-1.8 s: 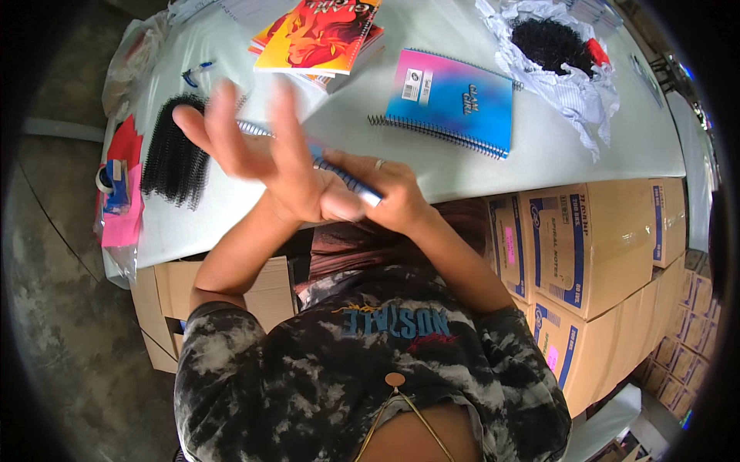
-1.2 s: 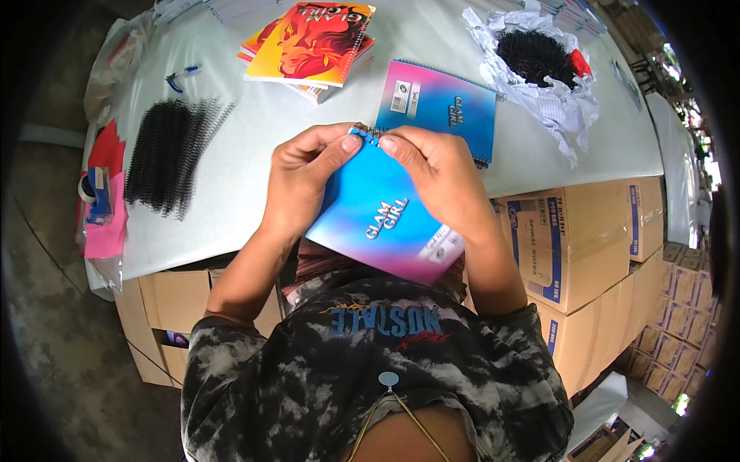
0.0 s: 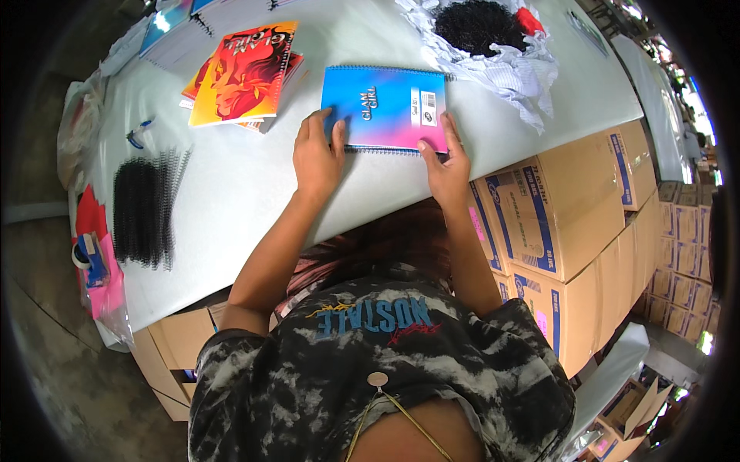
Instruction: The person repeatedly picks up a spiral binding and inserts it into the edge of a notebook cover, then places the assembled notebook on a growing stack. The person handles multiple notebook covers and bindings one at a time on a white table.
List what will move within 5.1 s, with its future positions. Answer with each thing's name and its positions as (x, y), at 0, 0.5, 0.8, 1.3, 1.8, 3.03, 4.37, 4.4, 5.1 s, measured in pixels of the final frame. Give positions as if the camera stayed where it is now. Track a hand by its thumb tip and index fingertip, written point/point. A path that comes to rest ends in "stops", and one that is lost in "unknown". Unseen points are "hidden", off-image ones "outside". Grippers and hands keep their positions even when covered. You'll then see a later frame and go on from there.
Glam Girl notebook with orange front and blue-pink back: (245, 74) (245, 74) (246, 100) (304, 178) (298, 179) (302, 166) (299, 175) (299, 175) (287, 198)
black spiral binding coil: hidden hidden hidden hidden (169, 194) (182, 207) (178, 207) (168, 203) (188, 166)
left hand: (343, 124)/(328, 111) (327, 126)/(315, 94) (262, 156)/(261, 127) (264, 200)/(257, 183) (170, 192)/(160, 195) (201, 175)/(211, 187) (200, 162)/(205, 171) (201, 164)/(204, 168) (276, 239)/(241, 187)
right hand: (422, 143)/(442, 118) (428, 144)/(453, 121) (368, 176)/(384, 135) (338, 184)/(331, 162) (339, 177)/(326, 151) (343, 163)/(330, 144) (341, 174)/(325, 159) (342, 176)/(325, 159) (330, 199)/(310, 180)

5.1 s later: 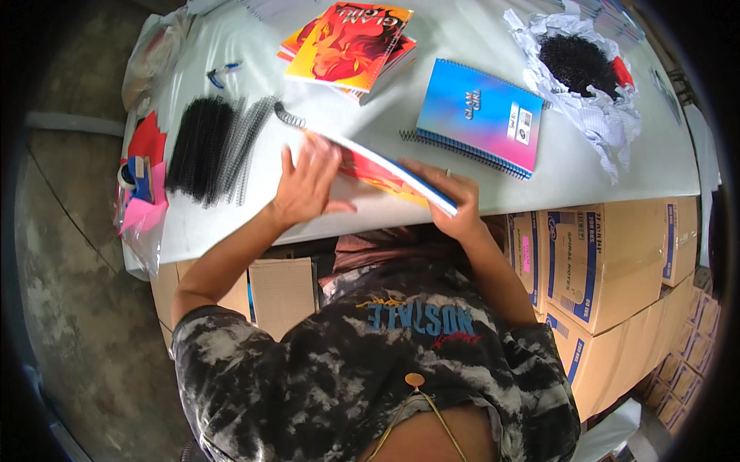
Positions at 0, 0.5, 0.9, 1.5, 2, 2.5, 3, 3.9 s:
Glam Girl notebook with orange front and blue-pink back: (379, 173) (362, 189) (375, 190) (385, 185) (368, 184) (358, 148) (345, 151) (409, 201)
black spiral binding coil: (281, 111) (254, 146) (268, 141) (320, 140) (307, 154) (326, 152) (330, 131) (451, 165)
left hand: (349, 210)/(332, 148) (272, 147)/(212, 116) (346, 198)/(291, 128) (378, 240)/(349, 160) (393, 227)/(349, 151) (395, 245)/(373, 177) (408, 214)/(381, 140) (386, 148)/(392, 133)
right hand: (420, 187)/(409, 163) (396, 211)/(388, 185) (402, 207)/(393, 181) (402, 195)/(396, 168) (393, 197)/(381, 169) (388, 185)/(375, 161) (382, 186)/(376, 156) (404, 152)/(404, 145)

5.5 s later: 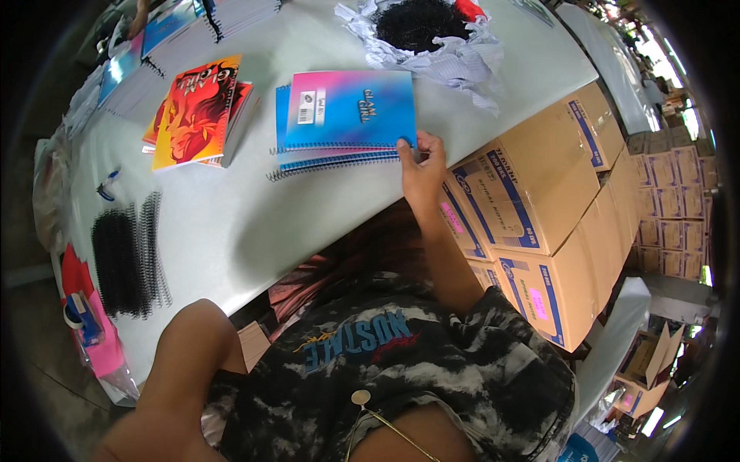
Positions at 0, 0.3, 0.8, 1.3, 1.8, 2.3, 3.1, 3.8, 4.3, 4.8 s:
Glam Girl notebook with orange front and blue-pink back: (353, 110) (333, 119) stops
Glam Girl notebook with orange front and blue-pink back: (198, 112) (198, 112) (198, 112) (259, 158) (268, 198) (265, 185) (265, 193) (261, 209) (268, 213) (264, 230)
black spiral binding coil: (341, 147) (325, 158) stops
black spiral binding coil: hidden hidden hidden hidden (146, 240) (147, 251) (139, 249) (145, 243) (142, 220) (156, 231)
right hand: (398, 144)/(414, 135) (385, 144)/(404, 128) (398, 149)/(411, 130) (290, 182)/(284, 168) (301, 200)/(291, 186) (294, 183)/(282, 164) (292, 193)/(275, 176) (297, 203)/(271, 194) (296, 211)/(274, 198) (288, 232)/(265, 220)

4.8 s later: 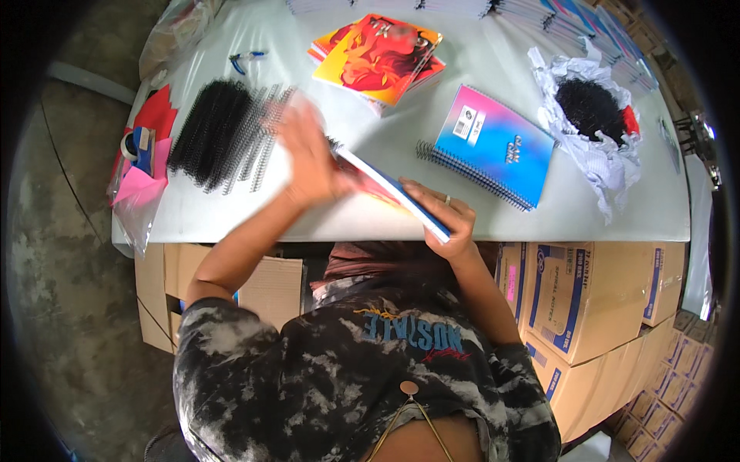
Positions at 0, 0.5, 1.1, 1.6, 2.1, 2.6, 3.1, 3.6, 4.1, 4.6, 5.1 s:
Glam Girl notebook with orange front and blue-pink back: (390, 193) (399, 197) (409, 197) (391, 164) (385, 169) (467, 187) (445, 211) (473, 228) (522, 141) (497, 142) (501, 137)
Glam Girl notebook with orange front and blue-pink back: (379, 58) (379, 58) (379, 58) (379, 58) (379, 58) (379, 58) (379, 58) (379, 58) (379, 58) (379, 58) (357, 67)
black spiral binding coil: (295, 127) (321, 144) (350, 139) (367, 121) (387, 164) (485, 159) (485, 200) (510, 225) (555, 97) (515, 111) (518, 105)
left hand: (367, 188)/(306, 109) (376, 208)/(326, 115) (410, 238)/(403, 148) (419, 253)/(430, 182) (431, 230)/(396, 113) (437, 218)/(451, 162) (440, 173)/(449, 163) (456, 188)/(461, 180) (478, 94)/(465, 75) (449, 123)/(436, 132) (349, 113)/(360, 90)
right hand: (416, 209)/(409, 187) (421, 212)/(414, 190) (424, 205)/(418, 181) (417, 198)/(419, 168) (398, 203)/(398, 174) (425, 246)/(448, 136) (447, 188)/(467, 182) (470, 211)/(488, 197) (605, 196)/(620, 187) (542, 173)/(541, 171) (519, 188)/(539, 178)

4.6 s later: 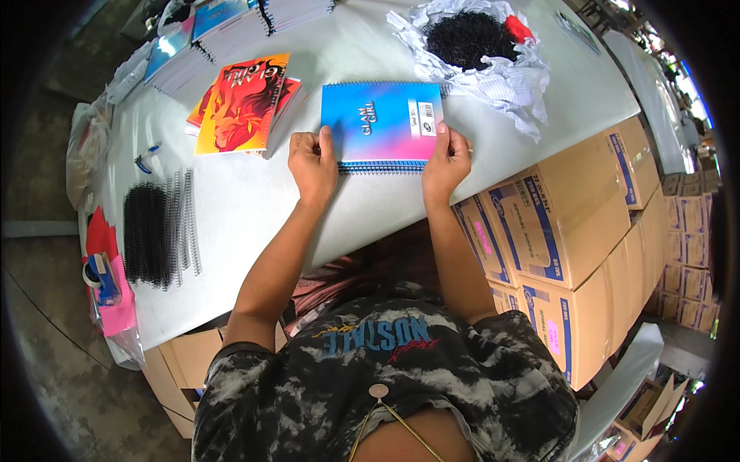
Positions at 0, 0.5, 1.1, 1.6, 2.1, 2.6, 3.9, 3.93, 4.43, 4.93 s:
Glam Girl notebook with orange front and blue-pink back: (243, 104) (227, 125) (299, 204) (298, 193) (300, 184) (298, 186) (298, 202) (299, 203) (284, 229) (290, 233)
left hand: (328, 131)/(322, 144) (236, 171)/(235, 146) (270, 220)/(257, 196) (187, 203)/(181, 204) (208, 195)/(218, 208) (209, 196)/(207, 193) (216, 217)/(209, 199) (217, 213)/(207, 190) (256, 242)/(182, 205) (279, 248)/(220, 217)
right hand: (441, 128)/(441, 125) (415, 158)/(433, 137) (325, 209)/(317, 181) (340, 186)/(326, 169) (340, 179)/(330, 162) (338, 186)/(326, 170) (339, 204)/(322, 189) (339, 204)/(321, 189) (325, 231)/(305, 214) (326, 234)/(305, 218)

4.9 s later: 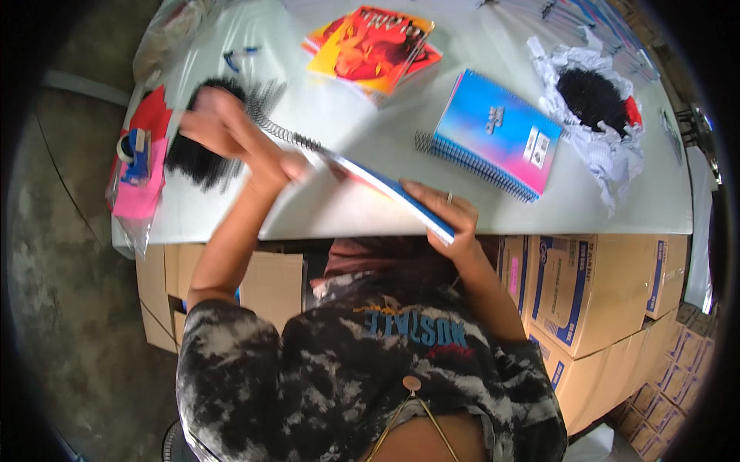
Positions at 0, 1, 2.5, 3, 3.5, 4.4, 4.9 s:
Glam Girl notebook with orange front and blue-pink back: (390, 194) (380, 208) (368, 181) (418, 217) (411, 213) (529, 135) (508, 129)
black spiral binding coil: (283, 134) (305, 155) (351, 157) (463, 182) (459, 198) (560, 201) (487, 155)
left hand: (359, 203)/(318, 145) (366, 259)/(350, 186) (419, 248)/(410, 171) (386, 167)/(391, 143) (394, 173)/(399, 159) (425, 134)/(432, 93) (459, 110)/(451, 108)
right hand: (418, 211)/(410, 187) (407, 212)/(396, 194) (387, 210)/(385, 176) (409, 170)/(415, 143) (406, 183)/(416, 167) (592, 173)/(598, 166) (531, 182)/(551, 179)

